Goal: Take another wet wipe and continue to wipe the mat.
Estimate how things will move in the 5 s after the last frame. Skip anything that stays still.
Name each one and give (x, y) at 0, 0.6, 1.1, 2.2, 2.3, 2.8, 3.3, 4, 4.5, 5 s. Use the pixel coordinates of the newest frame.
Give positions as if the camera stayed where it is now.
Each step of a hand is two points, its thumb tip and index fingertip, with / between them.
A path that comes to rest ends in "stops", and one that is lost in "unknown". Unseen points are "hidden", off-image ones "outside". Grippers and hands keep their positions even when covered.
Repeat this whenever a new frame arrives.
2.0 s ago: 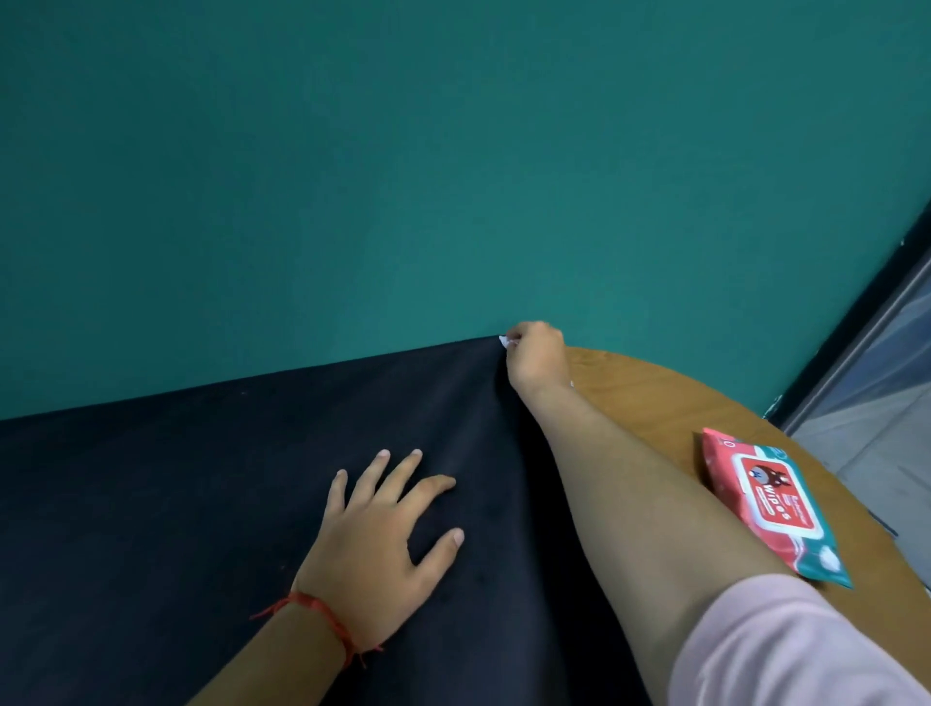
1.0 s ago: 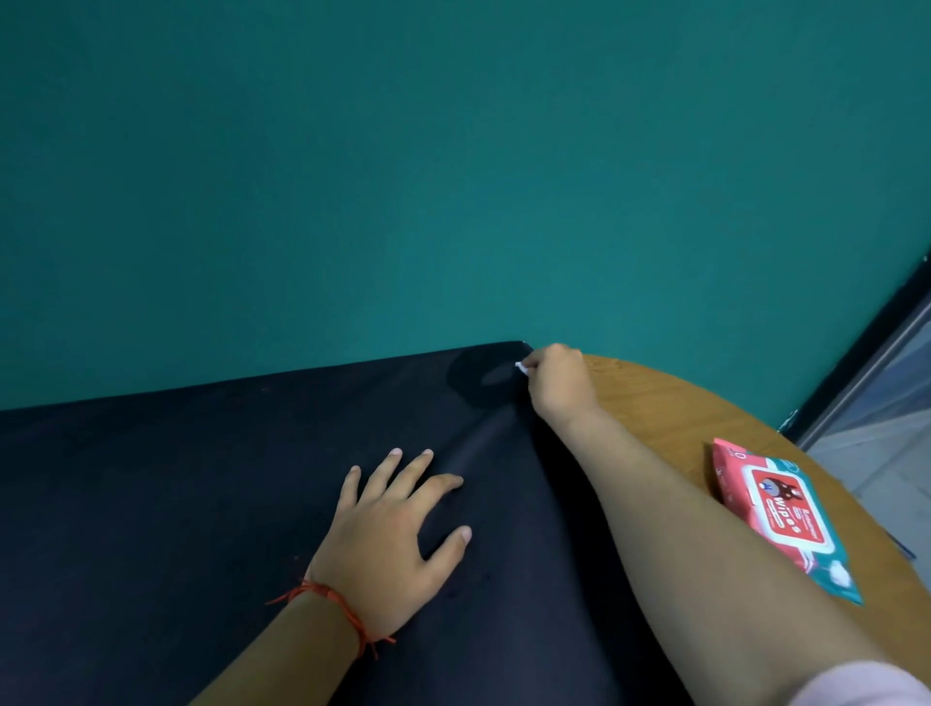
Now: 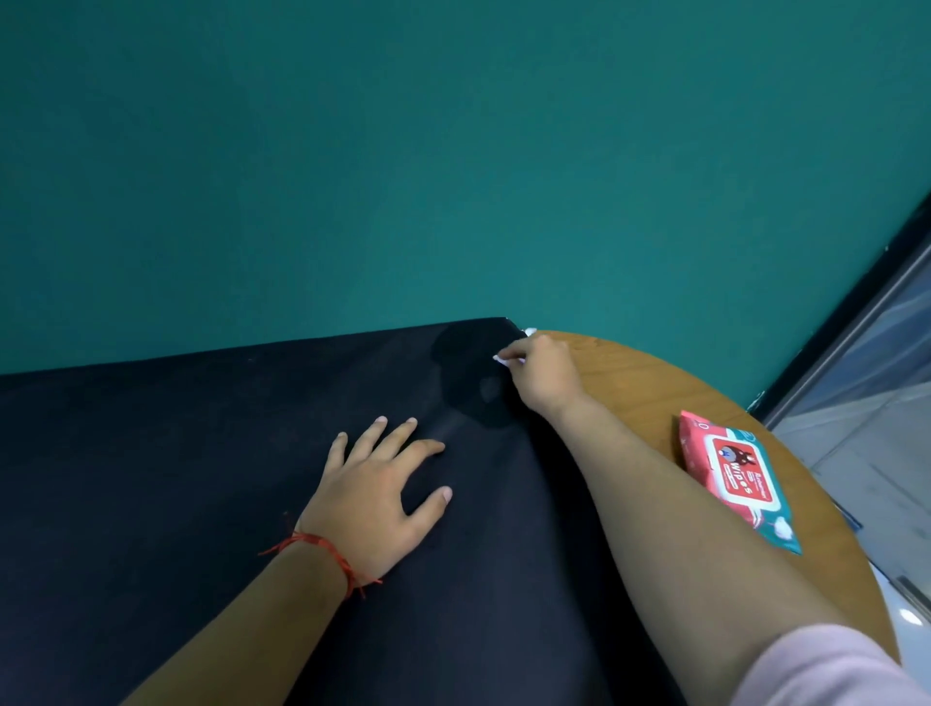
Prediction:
small white wet wipe: (502, 360) (520, 488) (518, 414) (528, 375) (517, 373) (485, 505) outside (581, 591) (568, 503) (644, 700)
left hand: (447, 482)/(441, 437) (446, 488)/(440, 442) (444, 487)/(439, 442) (446, 487)/(441, 442) (445, 487)/(440, 441) (438, 485)/(440, 445) (439, 485)/(435, 444) (485, 577)/(436, 511) stops
right hand: (517, 364)/(498, 363) (537, 490)/(517, 487) (533, 413)/(519, 413) (548, 377)/(529, 375) (532, 377)/(512, 377) (507, 498)/(484, 507) outside (598, 599)/(585, 593) (593, 508)/(570, 504) (682, 703)/(650, 703)

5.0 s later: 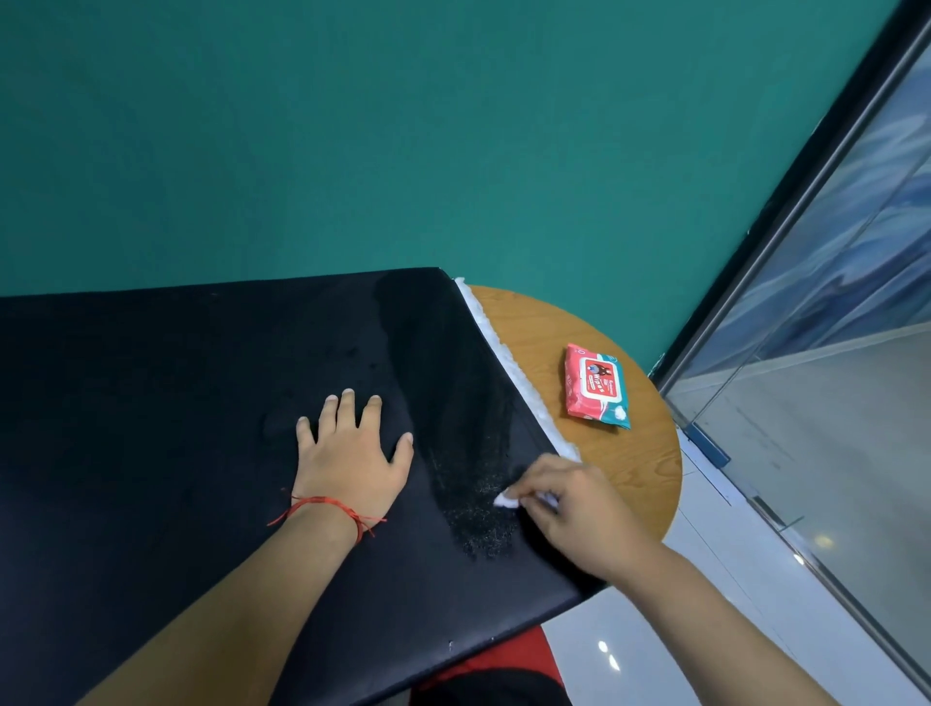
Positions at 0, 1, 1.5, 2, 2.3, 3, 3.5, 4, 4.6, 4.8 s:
small white wet wipe: (506, 501) (561, 587) (529, 511) (497, 567) (450, 570) (386, 622) (457, 520) (279, 619) (171, 694) (316, 547)
left hand: (404, 432)/(371, 398) (403, 432)/(372, 397) (354, 452)/(357, 420) (232, 482)/(234, 457) (231, 489)/(235, 462) stops
right hand: (530, 501)/(509, 501) (588, 595)/(567, 597) (547, 514)/(531, 507) (517, 576)/(500, 567) (467, 581)/(447, 572) (408, 637)/(387, 629) (478, 527)/(460, 515) (302, 617)/(280, 615) (204, 681)/(179, 682) (334, 548)/(317, 548)

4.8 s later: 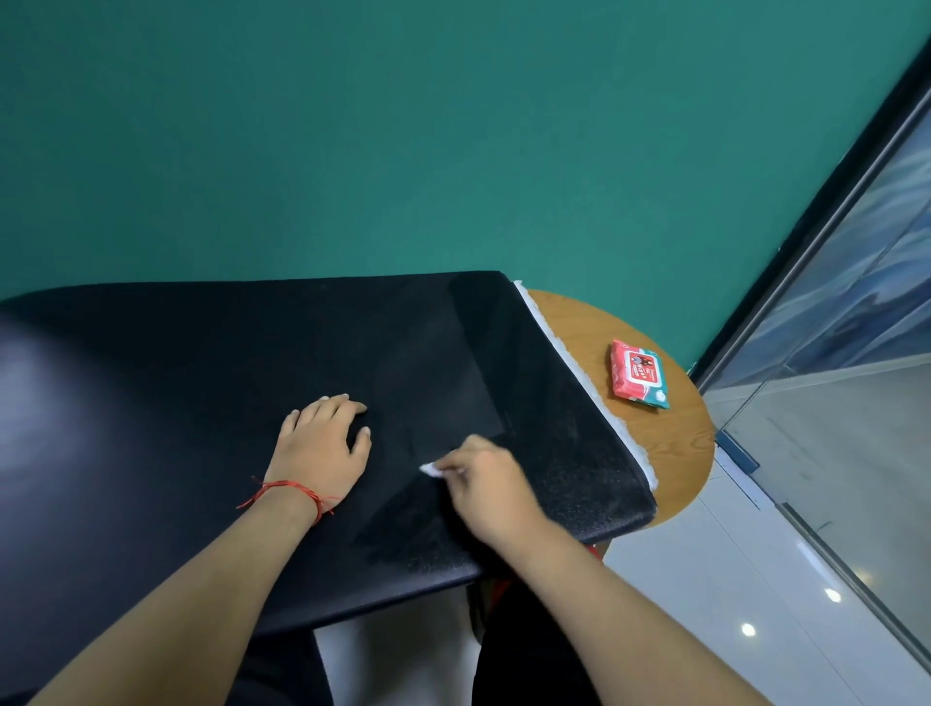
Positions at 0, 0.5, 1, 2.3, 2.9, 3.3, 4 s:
small white wet wipe: (432, 470) (374, 483) (494, 400) (379, 445) (436, 400) (473, 374) (354, 420)
left hand: (362, 430)/(360, 411) (360, 431)/(360, 411) (362, 429)/(361, 409) (339, 433)/(357, 406) stops
right hand: (446, 471)/(432, 471) (388, 480)/(374, 481) (509, 402)/(495, 402) (386, 442)/(372, 436) (433, 417)/(426, 410) (485, 357)/(474, 354) (366, 416)/(363, 421)

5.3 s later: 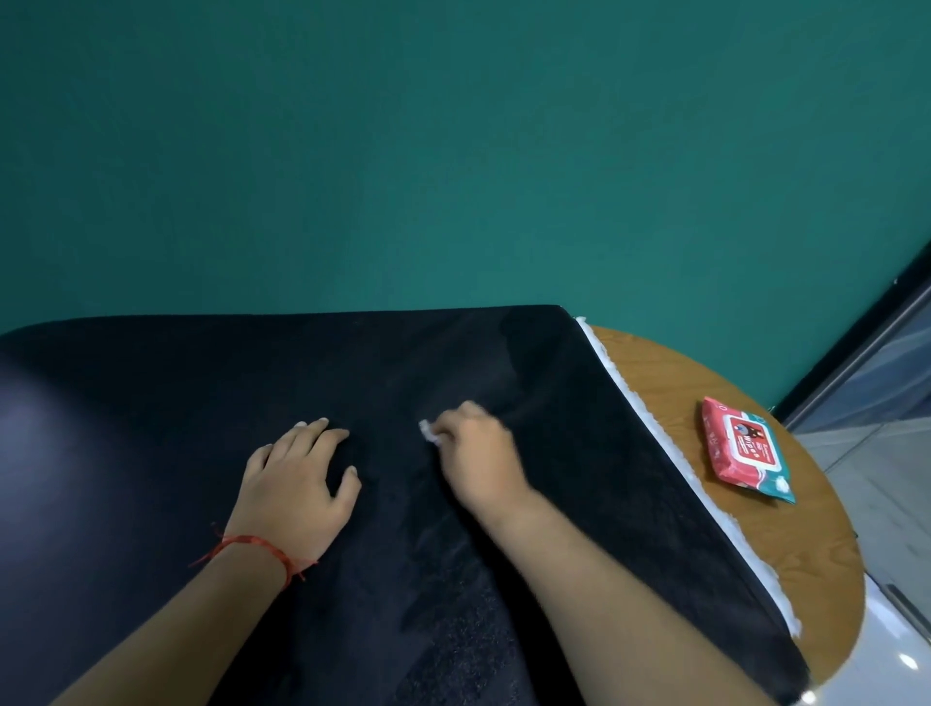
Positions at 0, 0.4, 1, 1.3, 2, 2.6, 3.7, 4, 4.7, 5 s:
small white wet wipe: (429, 432) (470, 405) (378, 446) (489, 374) (412, 384) (402, 375) (413, 342) (498, 311) (370, 360) (467, 317)
left hand: (349, 470)/(343, 439) (349, 469)/(344, 434) (349, 469)/(343, 437) (350, 467)/(344, 437) (351, 467)/(346, 436) (353, 468)/(349, 439) (339, 417)/(344, 398) stops
right hand: (437, 426)/(442, 442) (483, 407)/(479, 415) (394, 443)/(383, 445) (504, 375)/(498, 381) (433, 389)/(421, 390) (423, 380)/(409, 381) (432, 346)/(419, 346) (510, 310)/(511, 316) (388, 360)/(379, 363) (480, 320)/(478, 323)

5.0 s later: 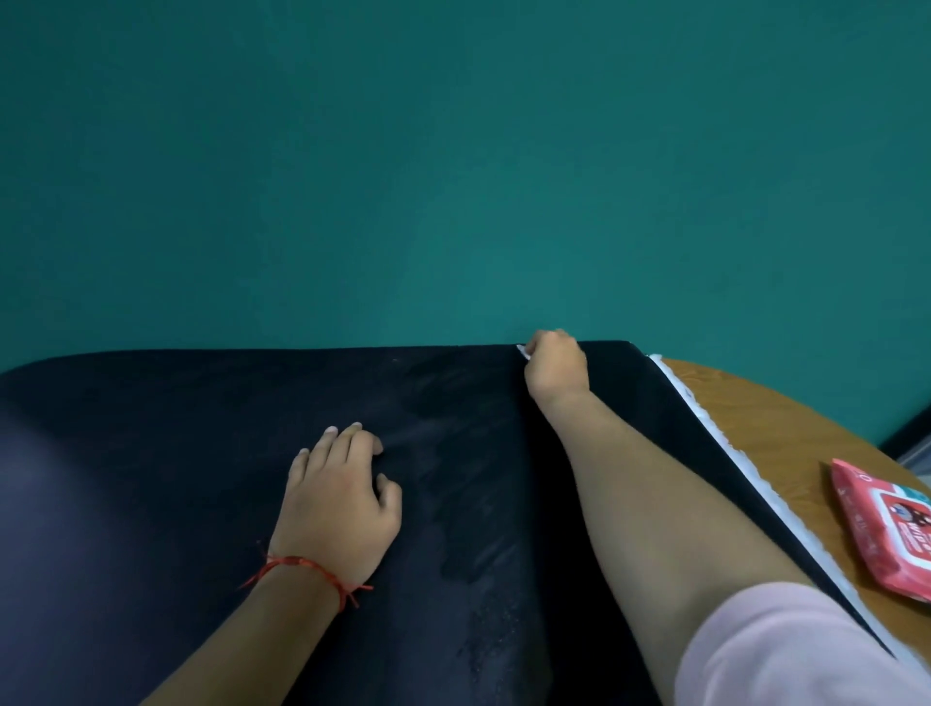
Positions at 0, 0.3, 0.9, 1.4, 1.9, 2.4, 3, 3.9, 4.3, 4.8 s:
small white wet wipe: (524, 351) (417, 356) (386, 405) (398, 528) outside outside outside (430, 696) (460, 593) outside
left hand: (377, 481)/(380, 454) (375, 481)/(372, 452) (369, 481)/(362, 463) (323, 532)/(340, 491) (275, 655)/(269, 574) (279, 659)/(270, 582) stops
right hand: (541, 355)/(537, 358) (441, 360)/(424, 359) (405, 401)/(391, 408) (420, 523)/(402, 533) (433, 705)/outside outside outside outside (486, 608)/(466, 609) outside

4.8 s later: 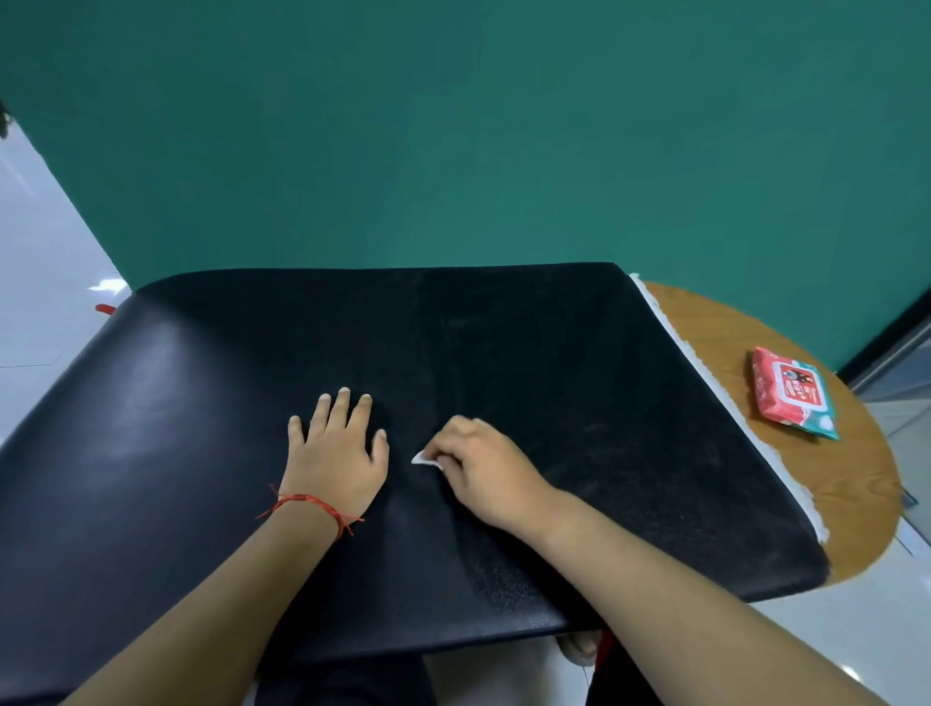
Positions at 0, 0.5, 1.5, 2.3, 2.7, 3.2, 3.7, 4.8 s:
small white wet wipe: (425, 459) (474, 460) hidden hidden hidden hidden hidden hidden
pink and teal wipes pack: (794, 392) (794, 392) (765, 339) (262, 457) (240, 481) (206, 542) stops
long black padded mat: (381, 419) (381, 419) (381, 419) (381, 419) (381, 419) (381, 419) (344, 382) (427, 409)
left hand: (375, 432)/(361, 398) (449, 432)/(451, 405) (594, 391)/(576, 420) (260, 430)/(272, 444) (244, 453)/(230, 442) (473, 647)/(454, 541) (287, 644)/(311, 544) (656, 611)/(649, 541)
right hand: (441, 459)/(424, 460) (638, 407)/(632, 391) (733, 363)/(769, 336) (272, 507)/(296, 420) (414, 476)/(429, 432) (481, 573)/(482, 498) (533, 548)/(468, 491) (865, 614)/(774, 538)

